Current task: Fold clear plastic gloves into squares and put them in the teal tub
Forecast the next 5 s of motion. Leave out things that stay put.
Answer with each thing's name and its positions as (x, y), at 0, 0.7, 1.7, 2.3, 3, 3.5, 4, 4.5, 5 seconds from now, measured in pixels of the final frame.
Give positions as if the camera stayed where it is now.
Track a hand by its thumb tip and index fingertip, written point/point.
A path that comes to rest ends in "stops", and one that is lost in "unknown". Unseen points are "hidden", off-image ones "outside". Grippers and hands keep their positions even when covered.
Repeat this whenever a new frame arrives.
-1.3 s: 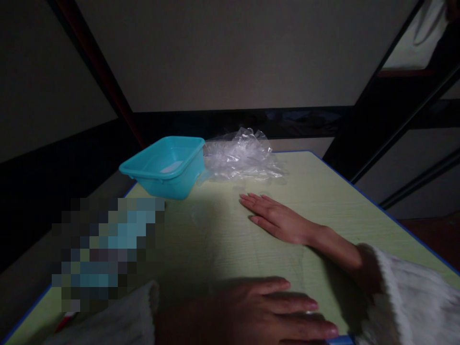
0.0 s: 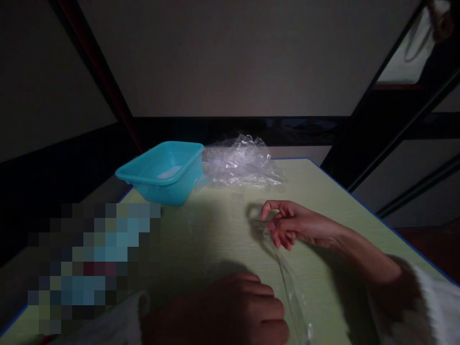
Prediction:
clear plastic glove: (250, 254) (245, 253) (253, 275) (243, 262) (244, 266) (244, 265) (245, 266) (245, 264) (244, 258)
left hand: (280, 343)/(265, 339) (280, 339)/(281, 337) (249, 259)/(254, 261) (198, 214)/(196, 216) (229, 211)/(220, 221) (227, 222)/(222, 220) (219, 232)/(220, 224) (217, 243)/(219, 232) (213, 247)/(218, 234)
right hand: (264, 228)/(263, 220) (260, 202)/(258, 209) (255, 254)/(241, 220) (260, 258)/(242, 216) (258, 253)/(244, 218) (256, 250)/(239, 225) (260, 234)/(250, 223) (261, 236)/(263, 243) outside/(280, 340)

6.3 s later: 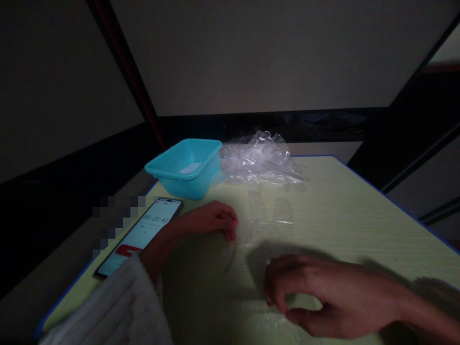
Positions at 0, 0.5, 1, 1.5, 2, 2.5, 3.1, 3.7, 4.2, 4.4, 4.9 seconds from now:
clear plastic glove: (260, 253) (262, 235) (263, 225) (263, 222) (262, 221) (263, 220) (264, 219) (264, 219) (266, 221) (268, 223) (272, 232)
left hand: (244, 228)/(237, 230) (242, 203)/(235, 231) (243, 231)/(235, 234) (242, 220)/(236, 224) (242, 217)/(235, 220) (234, 236)/(233, 219) (236, 233)/(236, 216) (233, 231)/(236, 214) (259, 235)/(267, 220) (262, 245)/(269, 222) (267, 266)/(271, 225)
right hand: (296, 317)/(286, 331) (283, 236)/(284, 234) (280, 201)/(279, 212) (284, 229)/(291, 231) (280, 221)/(286, 223) (280, 220)/(289, 216) (285, 219)/(285, 205) (288, 218)/(284, 202) (275, 231)/(264, 209) (272, 238)/(263, 209) (273, 251)/(264, 210)

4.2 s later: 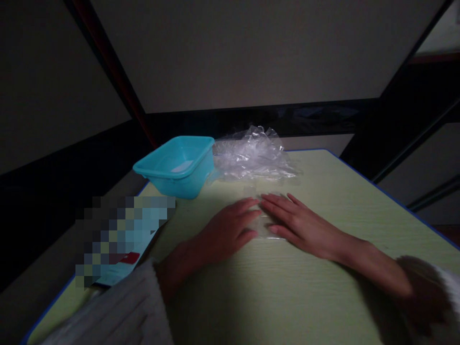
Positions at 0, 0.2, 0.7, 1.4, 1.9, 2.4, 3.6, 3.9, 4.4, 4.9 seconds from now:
clear plastic glove: (261, 217) (263, 218) (267, 227) (275, 231) (277, 230) (276, 232) (276, 230) (276, 231) (262, 226) (266, 225)
left hand: (255, 231)/(262, 216) (257, 241)/(264, 217) (263, 262)/(266, 221) (283, 316)/(295, 257) (282, 325)/(295, 259) unknown
right hand: (270, 227)/(259, 205) (268, 234)/(258, 205) (269, 246)/(259, 206) (294, 203)/(271, 191) (293, 209)/(270, 195) (291, 209)/(268, 199) (288, 209)/(269, 201) (296, 209)/(271, 205) (287, 231)/(269, 240) (287, 265)/(286, 267)

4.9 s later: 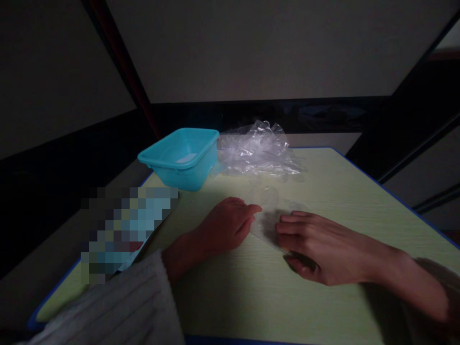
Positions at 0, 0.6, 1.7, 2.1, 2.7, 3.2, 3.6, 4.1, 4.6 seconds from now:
clear plastic glove: (270, 218) (270, 218) (271, 214) (270, 212) (274, 205) (283, 212) (273, 221) (263, 230) (264, 230)
left hand: (252, 217)/(262, 214) (253, 218)/(260, 216) (258, 225)/(258, 230) (258, 223)/(256, 232) (252, 214)/(254, 219) (250, 196)/(250, 202) (243, 194)/(242, 201) (230, 195)/(236, 186) (238, 207)/(246, 184)
right hand: (289, 258)/(288, 260) (286, 257)/(279, 251) (292, 236)/(291, 234) (278, 232)/(286, 237) (301, 206)/(298, 212) (327, 185)/(334, 193) (292, 186)/(299, 193) (287, 199)/(280, 197) (280, 210)/(269, 201)

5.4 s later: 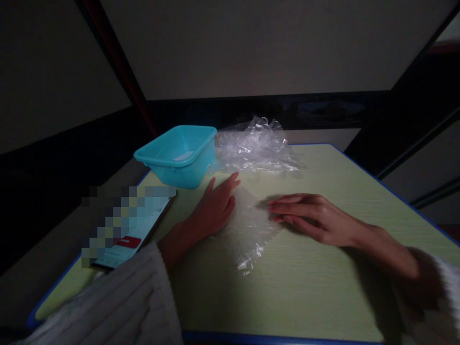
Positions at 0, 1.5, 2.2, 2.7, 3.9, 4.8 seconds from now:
clear plastic glove: (252, 225) (258, 215) (264, 217) (266, 215) stops
left hand: (231, 197)/(238, 177) (229, 196)/(238, 185) (249, 205)/(256, 202) (263, 232)/(274, 236) (264, 233)/(272, 231) (266, 233)/(273, 230)
right hand: (286, 218)/(266, 217) (279, 224)/(270, 187) (294, 248)/(301, 255) (301, 245)/(300, 256) (308, 241)/(303, 255) (307, 238)/(302, 250)

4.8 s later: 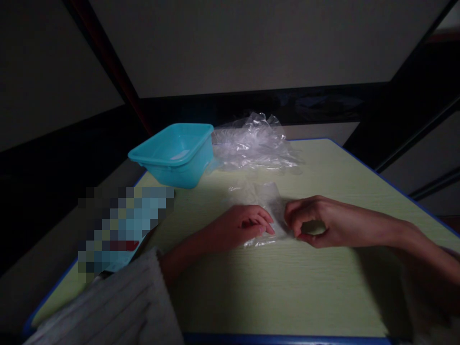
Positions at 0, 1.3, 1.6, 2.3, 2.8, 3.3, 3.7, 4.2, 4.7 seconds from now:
clear plastic glove: (264, 211) (261, 206) (258, 217) (268, 246) (262, 234) (260, 228) (261, 227) (262, 224) (256, 227)
left hand: (265, 231)/(272, 228) (265, 233)/(269, 237) (250, 204)/(251, 209) (258, 217)/(270, 222) (255, 209)/(259, 191) (248, 204)/(253, 189) (247, 202)/(253, 191) (248, 206)/(256, 199) (244, 204)/(254, 197)
right hand: (307, 235)/(302, 247) (292, 226)/(293, 234) (292, 227)/(298, 232) (303, 237)/(315, 240) (280, 213)/(283, 206) (276, 204)/(279, 197) (280, 203)/(277, 197) (282, 202)/(276, 195) (270, 216)/(259, 198)

